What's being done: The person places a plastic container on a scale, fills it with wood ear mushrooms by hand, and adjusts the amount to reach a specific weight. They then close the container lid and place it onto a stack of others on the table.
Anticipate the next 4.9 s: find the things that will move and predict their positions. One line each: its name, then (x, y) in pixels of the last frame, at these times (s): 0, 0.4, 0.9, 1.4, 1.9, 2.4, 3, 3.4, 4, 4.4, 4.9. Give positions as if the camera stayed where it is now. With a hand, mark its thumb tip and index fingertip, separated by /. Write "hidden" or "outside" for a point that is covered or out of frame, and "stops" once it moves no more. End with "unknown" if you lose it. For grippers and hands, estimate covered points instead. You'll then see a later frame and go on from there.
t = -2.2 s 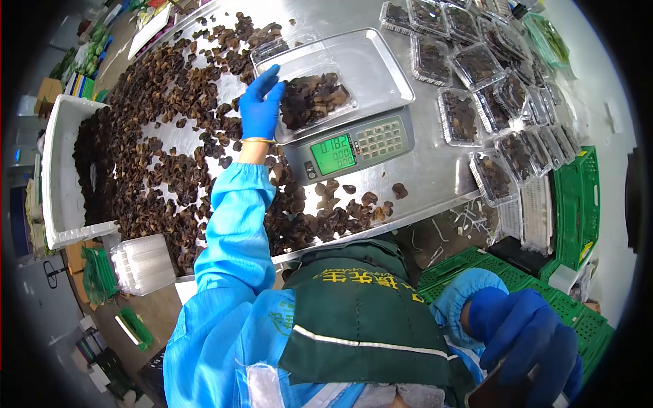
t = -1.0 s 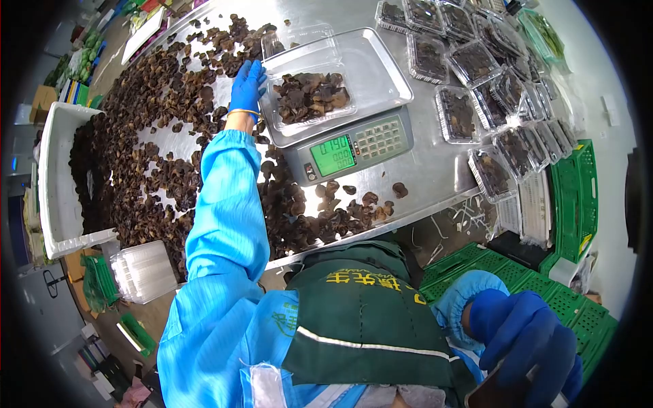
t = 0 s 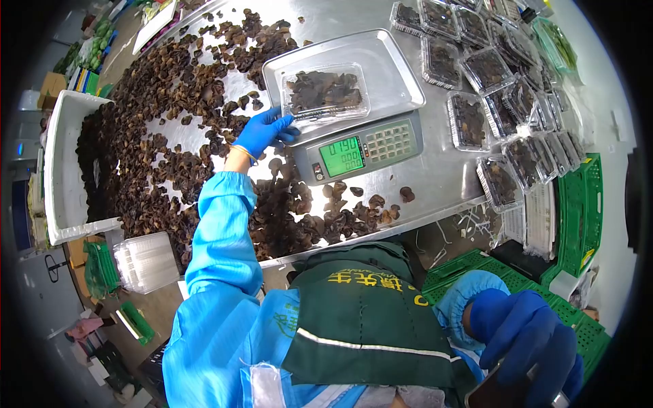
clear plastic clamshell container: (324, 94) (325, 89) (310, 78) (310, 78) (310, 78) (310, 78) (347, 70) (485, 20) hidden hidden hidden
smartphone: (505, 391) (498, 398) (500, 403) (497, 404) outside outside (538, 405) (572, 364) (555, 352) (511, 374) (474, 406)
left hand: (290, 118)/(287, 109) (280, 109)/(285, 102) (307, 119)/(318, 119) (326, 116)/(339, 117) (233, 152)/(229, 144) (252, 87)/(246, 76) (322, 71)/(332, 74) (473, 22)/(466, 27) (139, 188)/(127, 185) (138, 263)/(135, 260) (129, 233)/(123, 229)

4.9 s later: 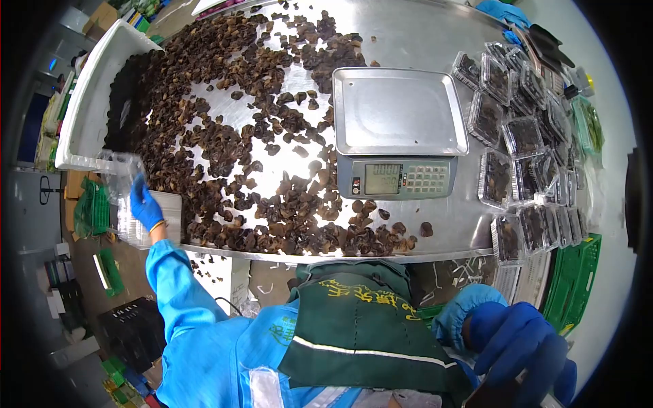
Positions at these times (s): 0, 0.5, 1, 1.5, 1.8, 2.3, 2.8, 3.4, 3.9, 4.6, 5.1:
clear plastic clamshell container: (124, 184) (398, 105) stops
handful of wood ear mushrooms: hidden hidden hidden hidden hidden hidden (286, 152) (415, 118) (399, 128) stops
handful of wood ear mushrooms: hidden hidden hidden hidden hidden hidden hidden hidden hidden (304, 117) (397, 112)
smartphone: (498, 394) (493, 390) (453, 342) (252, 182) (260, 169) (398, 290) (505, 343) (514, 380) stops
left hand: (148, 184)/(142, 177) (400, 143)/(409, 124) (214, 180)/(192, 182) (165, 156)/(142, 172) (183, 150)/(169, 154) (230, 146)/(214, 130) (293, 155)/(290, 144) (411, 132)/(420, 114) (323, 104)/(308, 82) (320, 112)/(313, 110) (411, 114)/(410, 95)

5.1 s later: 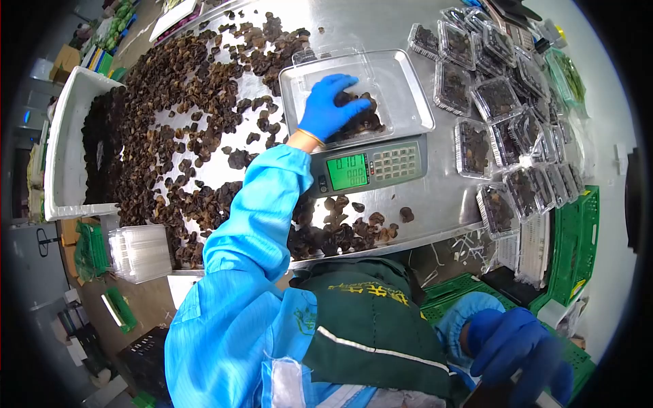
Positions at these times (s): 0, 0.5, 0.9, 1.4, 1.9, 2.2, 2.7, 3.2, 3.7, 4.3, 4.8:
clear plastic clamshell container: (342, 97) (342, 97) (342, 97) (342, 97) (342, 97) (342, 97) (342, 97) (347, 110) (341, 102) (334, 92) (338, 95)
smartphone: (494, 395) (503, 390) (502, 389) (499, 394) (489, 403) (491, 403) (509, 382) (514, 371) (506, 390) (499, 405) (500, 403)
left hand: (358, 101)/(353, 81) (332, 91)/(334, 68) (329, 102)/(327, 76) (272, 168)/(268, 163) (265, 144)/(265, 138) (326, 92)/(327, 81) (287, 81)/(286, 75) (306, 94)/(294, 79) (300, 116)/(294, 103) (358, 119)/(368, 120) (297, 146)/(308, 139)

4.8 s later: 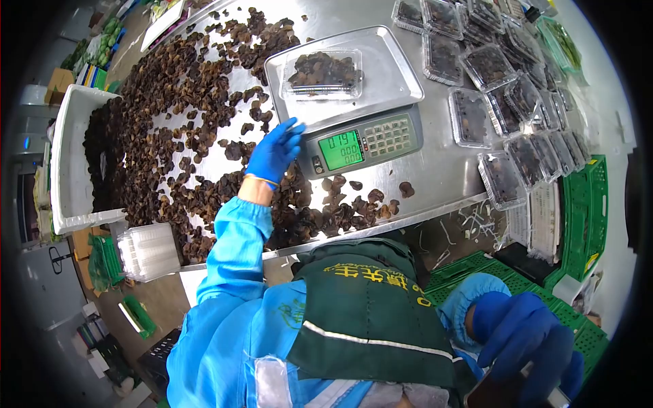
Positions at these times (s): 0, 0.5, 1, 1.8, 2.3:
clear plastic clamshell container: (322, 75) (322, 75) (322, 75) (321, 76) (400, 53)
smartphone: (506, 391) (492, 392) (524, 399) (547, 369) (590, 325)
left hand: (283, 127)/(295, 121) (256, 131)/(262, 123) (258, 128)/(255, 117) (282, 78)/(274, 71) (372, 50)/(384, 53)

